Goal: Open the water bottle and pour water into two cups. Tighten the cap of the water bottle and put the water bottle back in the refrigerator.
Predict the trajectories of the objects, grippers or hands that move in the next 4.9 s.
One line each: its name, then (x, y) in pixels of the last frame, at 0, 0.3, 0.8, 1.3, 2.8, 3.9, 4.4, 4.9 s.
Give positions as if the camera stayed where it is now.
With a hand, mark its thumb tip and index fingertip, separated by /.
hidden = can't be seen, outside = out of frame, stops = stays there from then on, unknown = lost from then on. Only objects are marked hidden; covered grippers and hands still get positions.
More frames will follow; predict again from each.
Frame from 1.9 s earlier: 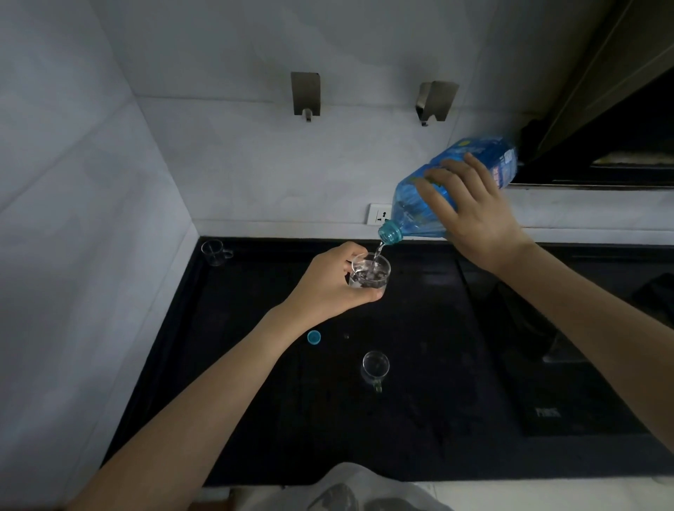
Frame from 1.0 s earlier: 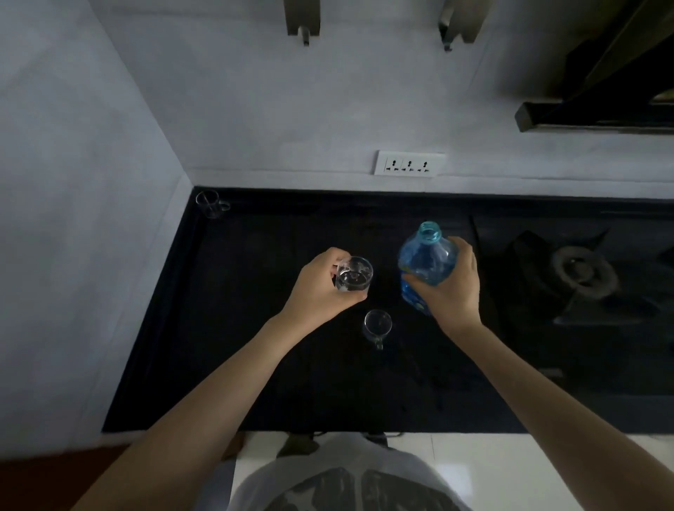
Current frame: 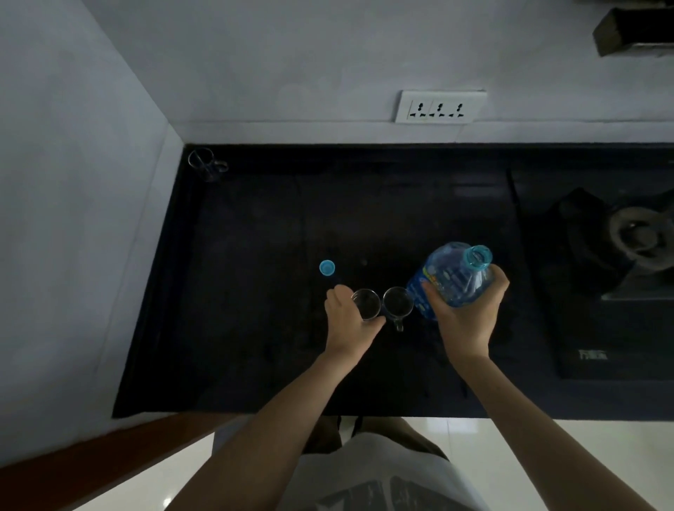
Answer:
blue plastic water bottle: (449, 278) (449, 280) (448, 280) (457, 285) (465, 287) stops
light blue bottle cap: (327, 268) (329, 272) (333, 279) (463, 246) (480, 257) stops
left hand: (382, 321)/(358, 299) (350, 283)/(345, 266) (335, 283)/(339, 269) (470, 264)/(461, 239) (498, 265)/(499, 234) (489, 271)/(506, 240) (508, 266)/(499, 221) (510, 265)/(491, 230)
right hand: (427, 285)/(481, 263) (426, 286)/(481, 264) (425, 286)/(480, 265) (425, 293)/(478, 263) (433, 300)/(479, 260) stops

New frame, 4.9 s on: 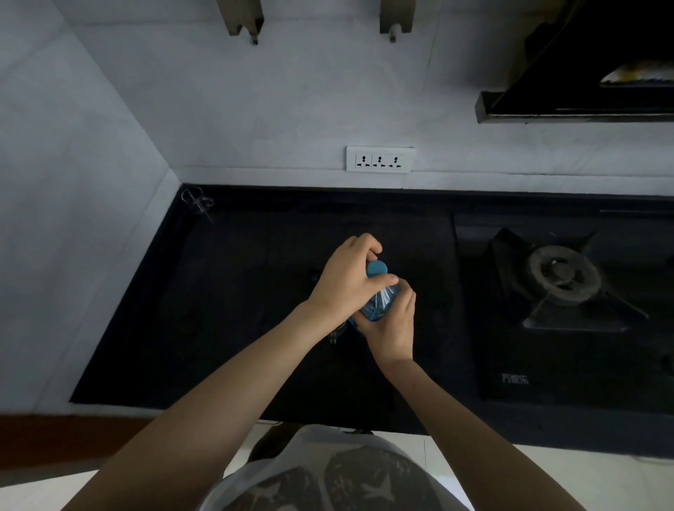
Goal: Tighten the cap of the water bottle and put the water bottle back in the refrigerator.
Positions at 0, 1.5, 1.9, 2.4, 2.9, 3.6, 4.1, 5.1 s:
blue plastic water bottle: (379, 301) (369, 300) (367, 302) (373, 257) (393, 289) outside hidden hidden
light blue bottle cap: (377, 270) (377, 273) (376, 272) (417, 214) (467, 234) outside hidden hidden
left hand: (394, 275)/(380, 246) (377, 279)/(392, 269) (372, 285)/(385, 260) (339, 267)/(346, 244) (352, 299)/(377, 275) outside unknown
right hand: (351, 309)/(391, 277) (350, 308)/(389, 279) (349, 308)/(384, 279) (356, 264)/(410, 229) (369, 292)/(437, 265) outside unknown

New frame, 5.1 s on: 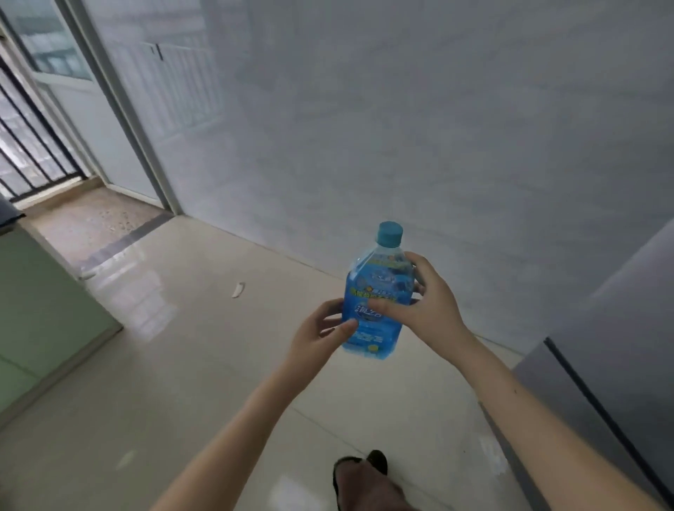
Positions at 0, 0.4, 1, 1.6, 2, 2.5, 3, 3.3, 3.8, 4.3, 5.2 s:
blue plastic water bottle: (377, 296) (437, 204) (479, 174) (548, 193) (618, 191) outside outside outside outside outside outside
light blue bottle cap: (390, 234) (455, 159) (511, 144) (607, 166) outside outside outside outside outside outside outside
gray upper refrigerator door: (627, 337) (627, 337) (627, 337) (627, 337) (627, 337) (627, 337) (627, 337) (627, 337) outside outside outside
left hand: (359, 320)/(354, 304) (415, 223)/(416, 214) (456, 186)/(464, 182) (520, 200)/(535, 199) (583, 200)/(600, 196) (659, 136)/outside outside outside outside outside outside
right hand: (368, 301)/(391, 256) (431, 201)/(453, 174) (471, 166)/(500, 154) (534, 183)/(584, 178) (603, 182)/(672, 174) outside outside outside outside outside outside

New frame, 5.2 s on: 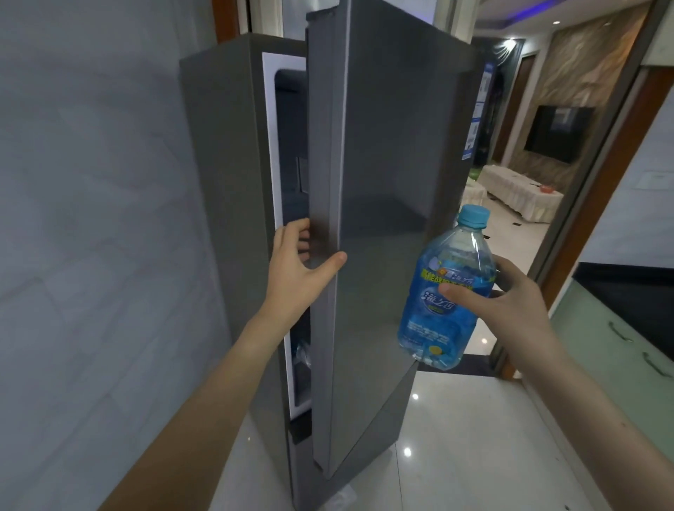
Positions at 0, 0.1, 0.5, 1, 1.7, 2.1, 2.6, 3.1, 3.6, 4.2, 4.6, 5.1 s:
blue plastic water bottle: (448, 295) (456, 298) (517, 315) (595, 362) (580, 389) (605, 397) outside outside outside outside outside outside
light blue bottle cap: (473, 216) (483, 219) (562, 229) (666, 266) (655, 287) outside outside outside outside outside outside outside
gray upper refrigerator door: (388, 232) (392, 234) (421, 250) (468, 266) (473, 266) (486, 266) (524, 256) (546, 245) (555, 235) (544, 216) (538, 212) (544, 213)
left hand: (342, 254)/(313, 223) (350, 260)/(323, 227) (422, 293)/(391, 250) (469, 307)/(451, 270) (414, 333)/(414, 318) (440, 338)/(439, 327) (530, 356)/(527, 343) (606, 354)/(593, 338) (663, 338)/(649, 318) outside/(671, 281) (673, 275)/(666, 263) outside/(664, 264)
right hand: (445, 283)/(467, 255) (453, 288)/(476, 257) (509, 307)/(545, 272) (588, 350)/(643, 318) (568, 381)/(627, 336) (592, 393)/(656, 349) outside outside outside outside outside outside

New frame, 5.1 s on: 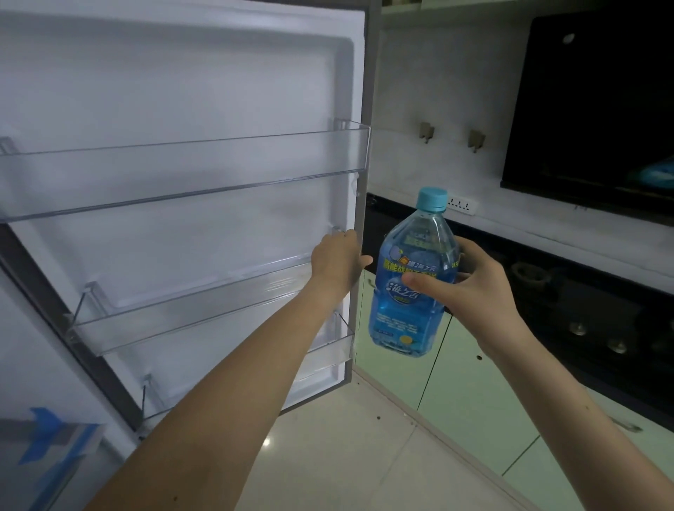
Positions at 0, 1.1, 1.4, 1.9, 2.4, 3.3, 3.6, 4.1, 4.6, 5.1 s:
blue plastic water bottle: (414, 279) (328, 448) (145, 473) outside outside outside outside outside stops
light blue bottle cap: (432, 199) (329, 458) outside outside hidden outside outside outside hidden hidden
gray upper refrigerator door: (211, 221) (230, 245) stops
left hand: (366, 248)/(350, 239) outside/(294, 508) outside outside outside outside outside outside outside outside
right hand: (405, 276)/(430, 237) outside/(335, 438) outside/(94, 476) outside outside outside outside outside outside (263, 494)/(263, 471)

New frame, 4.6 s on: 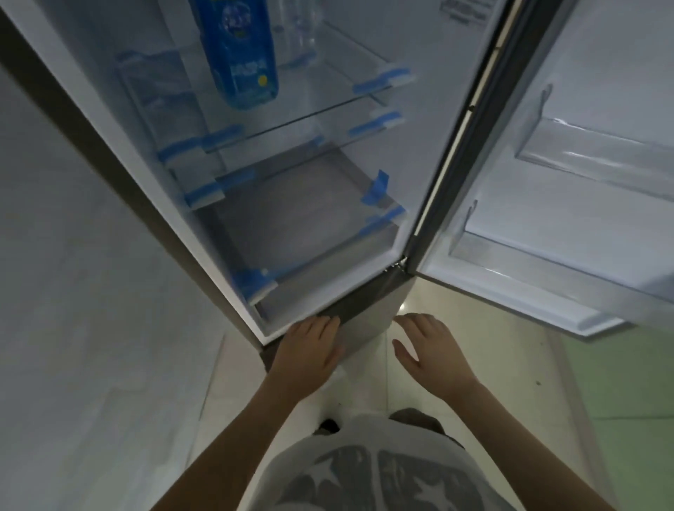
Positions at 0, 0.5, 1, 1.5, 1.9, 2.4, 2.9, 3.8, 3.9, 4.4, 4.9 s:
gray upper refrigerator door: (579, 158) (579, 158) (579, 158) (579, 158) outside outside outside outside (656, 269) (594, 321) (505, 311)
left hand: (340, 344)/(333, 326) (475, 347)/(461, 327) outside/(654, 327) outside outside/(658, 309) outside/(640, 343) (629, 380)/(602, 375) (476, 416)/(462, 406) (458, 417)/(447, 404) (417, 434)/(408, 421) (344, 397)/(348, 386)
right hand: (395, 341)/(395, 323) (540, 357)/(536, 341) outside outside outside outside outside (602, 481)/outside (581, 483)/(651, 495) (496, 486)/(557, 502) (388, 456)/(428, 494)

